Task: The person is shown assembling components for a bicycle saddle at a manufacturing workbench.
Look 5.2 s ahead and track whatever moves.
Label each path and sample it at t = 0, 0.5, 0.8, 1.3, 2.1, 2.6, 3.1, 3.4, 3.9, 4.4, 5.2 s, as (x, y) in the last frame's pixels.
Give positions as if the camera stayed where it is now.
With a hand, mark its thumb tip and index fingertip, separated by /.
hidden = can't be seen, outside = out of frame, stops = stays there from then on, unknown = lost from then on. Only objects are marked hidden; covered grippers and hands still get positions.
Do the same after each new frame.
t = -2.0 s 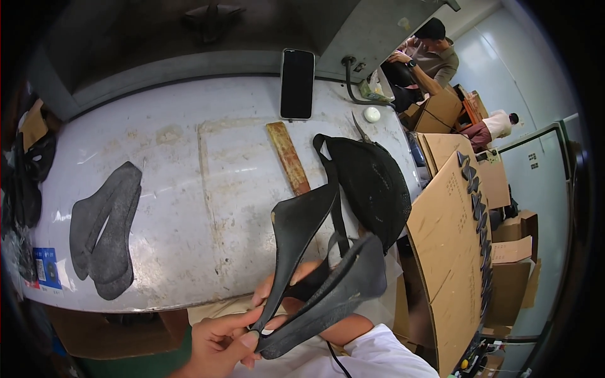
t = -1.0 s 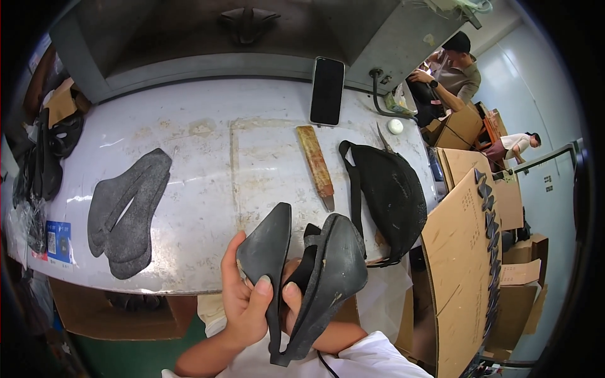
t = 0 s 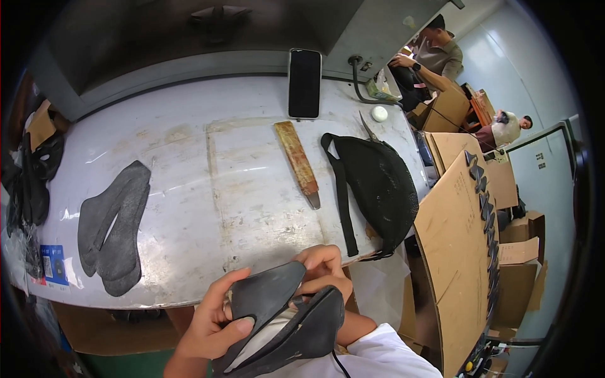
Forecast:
black bicycle saddle with fabric cover: (279, 317) (271, 328) (276, 338) (273, 341) (258, 279) (293, 264) (277, 307) (269, 310) (279, 330) (295, 325) (292, 332)
left hand: (249, 322)/(238, 272) (258, 328)/(251, 266) (271, 337)/(277, 305) (265, 337)/(269, 319) (261, 340)/(184, 276) (131, 343)/(154, 320) (217, 321)/(200, 283) (255, 330)/(233, 264) (269, 337)/(279, 296) (254, 339)/(274, 312) (254, 338)/(272, 311)
right hand: (288, 295)/(296, 290) (279, 325)/(281, 310) (281, 335)/(289, 319) (271, 348)/(277, 322) (271, 313)/(270, 307) (306, 274)/(290, 291) (281, 294)/(269, 284) (271, 306)/(263, 307) (282, 304)/(280, 297) (286, 317)/(284, 312) (279, 324)/(284, 316)

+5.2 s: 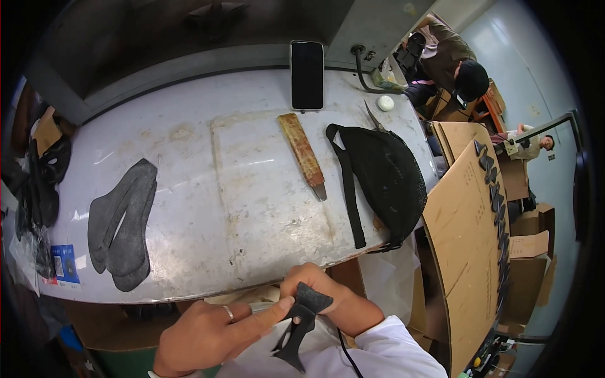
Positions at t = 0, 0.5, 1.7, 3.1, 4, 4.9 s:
black bicycle saddle with fabric cover: (298, 326) (300, 315) (304, 309) (292, 293) (266, 260) (220, 245)
left hand: (259, 331)/(278, 304) (263, 330)/(268, 294) (266, 335)/(272, 299) (266, 321)/(244, 268) (253, 298)/(226, 254) (222, 277)/(183, 241)
right hand: (286, 317)/(291, 309) (295, 311)/(295, 300) (293, 324)/(291, 300) (284, 328)/(253, 300) (273, 286)/(265, 304) (300, 327)/(282, 307)

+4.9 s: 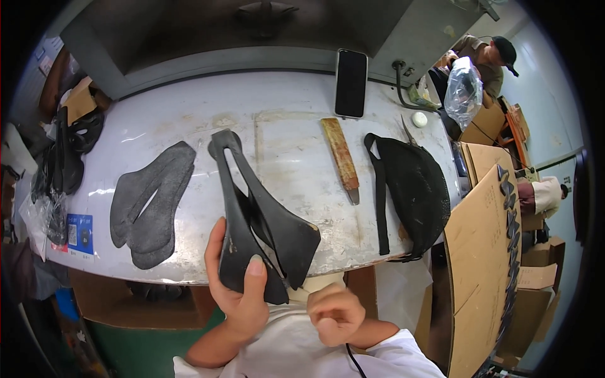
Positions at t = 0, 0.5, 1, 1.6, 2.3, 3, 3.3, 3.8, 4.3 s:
black bicycle saddle with fabric cover: (260, 232) (259, 227) (302, 248) (233, 286) (236, 283) (266, 282) (271, 300) (212, 296) (224, 293)
left hand: (258, 263)/(222, 224) (257, 262)/(223, 222) (271, 301)/(253, 262) (265, 288)/(257, 240) (274, 305)/(275, 260) (283, 323)/(270, 278) (296, 348)/(289, 304) (218, 294)/(237, 283) (200, 247)/(250, 246)
right hand: (324, 321)/(307, 301) (313, 318)/(307, 266) (317, 308)/(343, 303) (283, 280)/(282, 268) (287, 269)/(287, 278) (289, 277)/(302, 281) (290, 293)/(286, 306) (312, 272)/(288, 289) (274, 269)/(279, 272)

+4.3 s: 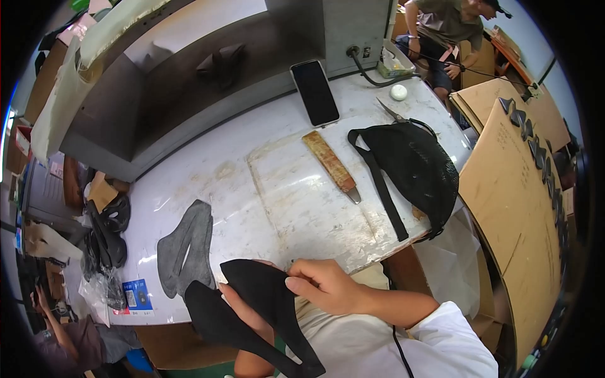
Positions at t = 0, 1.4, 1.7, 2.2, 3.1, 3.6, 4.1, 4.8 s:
black bicycle saddle with fabric cover: (251, 312) hidden hidden (278, 302) (227, 269) (218, 289) (277, 320) (310, 316)
left hand: (222, 280)/(264, 269) (250, 223)/(266, 217) (290, 212)/(300, 206) (267, 281)/(266, 269) (276, 288)/(260, 262) (264, 296)/(249, 271) (268, 294)/(276, 275) (281, 289)/(289, 296)
right hand: (290, 284)/(298, 285) (272, 266)/(278, 274) (287, 270)/(294, 274) (306, 271)/(297, 280) (319, 270)/(310, 249) (304, 294)/(312, 277) (319, 258)/(318, 235) (299, 288)/(299, 258)

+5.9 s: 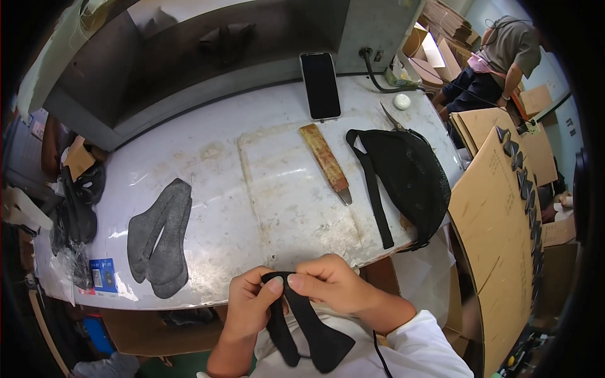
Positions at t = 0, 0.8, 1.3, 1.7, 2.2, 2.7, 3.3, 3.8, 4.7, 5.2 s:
black bicycle saddle with fabric cover: (304, 326) (182, 70) (166, 63) stops
black bicycle saddle with fabric cover: (227, 41) (227, 41) (227, 41) (236, 132) (279, 307) (270, 323) (281, 336) (299, 324) (269, 315) (266, 316)
left hand: (277, 280)/(283, 281) (185, 76)/(173, 67) (233, 78)/(233, 60) (214, 149)/(181, 140) (291, 305)/(286, 296) (281, 312)/(277, 306) (252, 304)/(251, 289) (252, 288)/(251, 272) (237, 286)/(228, 270) (248, 288)/(250, 276)
right hand: (291, 281)/(312, 295) (345, 243)/(333, 247) (331, 253)/(329, 254) (344, 238)/(342, 245) (291, 300)/(302, 290) (273, 287)/(285, 299) (258, 286)/(271, 298) (272, 299)/(288, 310) (295, 337)/(307, 326) (299, 305)/(291, 296)

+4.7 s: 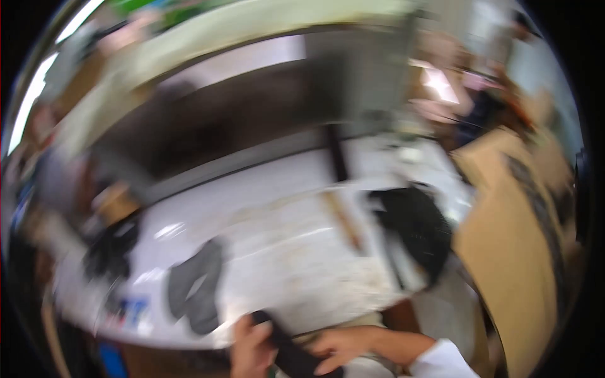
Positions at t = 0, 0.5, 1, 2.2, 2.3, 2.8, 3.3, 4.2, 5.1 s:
black bicycle saddle with fabric cover: (291, 352) (271, 366) (283, 365) (299, 352) (295, 352) (283, 326) (292, 313) (269, 329) (277, 352)
left hand: (264, 327)/(257, 315) (274, 329)/(276, 320) (286, 332)/(284, 336) (297, 334)/(303, 344) (297, 337)/(296, 347) (288, 329)/(277, 324) (307, 346)/(309, 331) (293, 338)/(285, 321) (296, 352)/(296, 342)
right hand: (313, 371)/(325, 363) (317, 344)/(311, 338) (303, 336)/(299, 326) (306, 318)/(299, 311) (307, 318)/(303, 308) (302, 335)/(285, 314) (307, 327)/(289, 311) (303, 327)/(301, 297) (300, 321)/(309, 336)

